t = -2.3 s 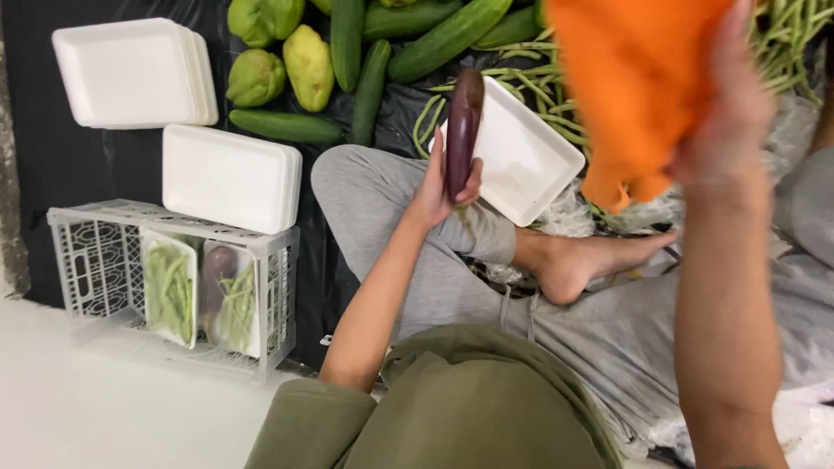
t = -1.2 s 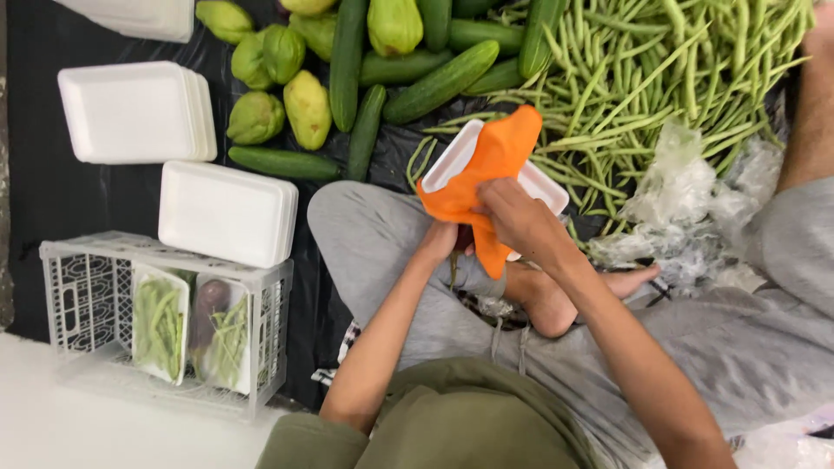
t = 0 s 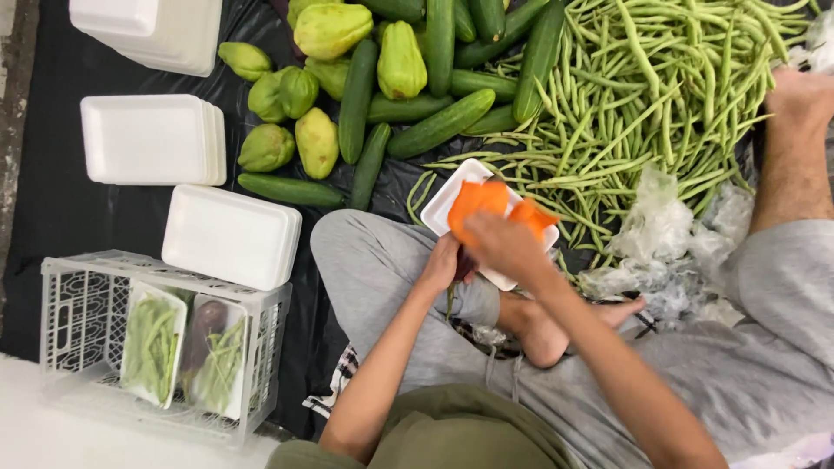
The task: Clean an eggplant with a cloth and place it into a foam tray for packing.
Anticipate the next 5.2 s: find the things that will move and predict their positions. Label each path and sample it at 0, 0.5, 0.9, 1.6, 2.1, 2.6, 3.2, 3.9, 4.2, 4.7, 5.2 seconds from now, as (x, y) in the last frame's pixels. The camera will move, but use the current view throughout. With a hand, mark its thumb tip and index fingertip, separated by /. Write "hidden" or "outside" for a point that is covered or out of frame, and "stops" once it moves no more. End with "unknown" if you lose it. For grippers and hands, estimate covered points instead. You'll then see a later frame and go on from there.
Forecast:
long purple eggplant: (464, 262) (474, 235) (474, 212) (469, 213) (460, 225) (476, 217) (470, 203) (469, 233) (481, 220) (471, 234) (484, 213)
orange cloth: (493, 211) (490, 194) (484, 242) (478, 244) (488, 191) (481, 243) (481, 223) (495, 186) (496, 242) (494, 196) (487, 239)
left hand: (459, 225)/(477, 246) (460, 221)/(482, 225) (452, 218)/(467, 217) (446, 216)/(460, 216) (439, 212)/(467, 234) (450, 218)/(474, 216) (453, 221)/(459, 208) (454, 218)/(478, 225) (458, 222)/(470, 212) (468, 223)/(479, 217) (461, 226)/(476, 227)
right hand: (469, 247)/(467, 228) (485, 214)/(498, 188) (462, 280)/(461, 260) (451, 282)/(446, 258) (477, 206)/(496, 171) (454, 274)/(454, 250) (455, 247)/(459, 229) (484, 199)/(496, 173) (460, 281)/(458, 255) (486, 207)/(491, 175) (461, 276)/(463, 244)

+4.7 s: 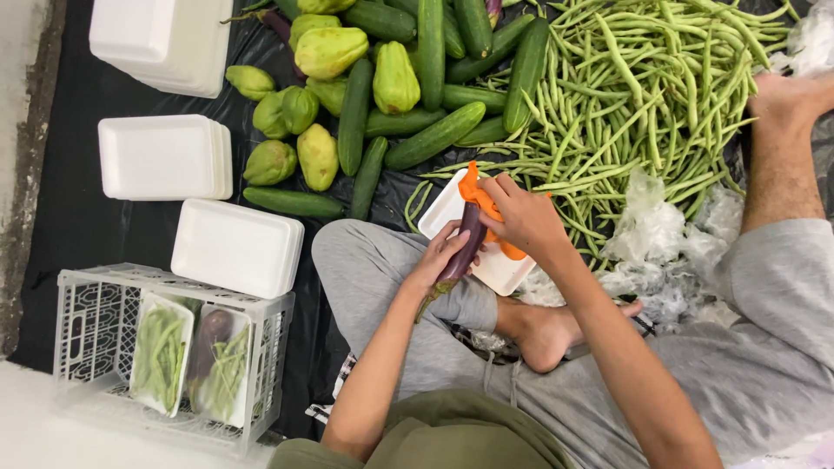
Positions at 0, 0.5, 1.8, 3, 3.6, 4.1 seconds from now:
long purple eggplant: (467, 242) (480, 223) (466, 250) (469, 234) (471, 253) (463, 253)
orange cloth: (487, 205) (482, 247) (495, 213) (466, 263) (494, 209) (477, 224)
left hand: (463, 231)/(474, 226) (457, 236)/(472, 237) (457, 227)/(477, 249) (452, 229)/(473, 242) (461, 230)/(479, 250) (451, 226)/(474, 238)
right hand: (480, 215)/(484, 185) (457, 282)/(458, 251) (482, 217)/(489, 190) (467, 282)/(452, 259) (489, 228)/(495, 201) (473, 240)/(472, 218)

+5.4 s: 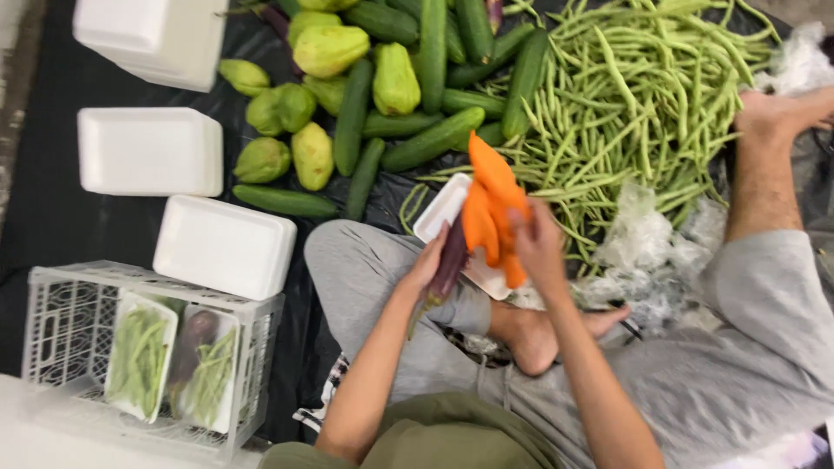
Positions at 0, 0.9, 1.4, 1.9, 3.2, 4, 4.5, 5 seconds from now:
long purple eggplant: (451, 254) (452, 268) (443, 267) (451, 263) (444, 241) (498, 267) (480, 235) (486, 223)
orange cloth: (493, 211) (465, 248) (467, 260) (481, 251) (475, 344) (504, 332) stops
left hand: (445, 226)/(468, 245) (450, 236)/(470, 240) (444, 225)/(459, 218) (445, 231)/(465, 235) (418, 218)/(443, 213) (474, 275)/(466, 239) (459, 216)/(452, 184) (459, 211)/(453, 179)
right hand: (516, 213)/(518, 204) (461, 257)/(459, 231) (463, 283)/(464, 250) (484, 270)/(485, 246) (462, 328)/(480, 282) (554, 266)/(550, 254) (523, 274)/(518, 253) (511, 286)/(520, 251)

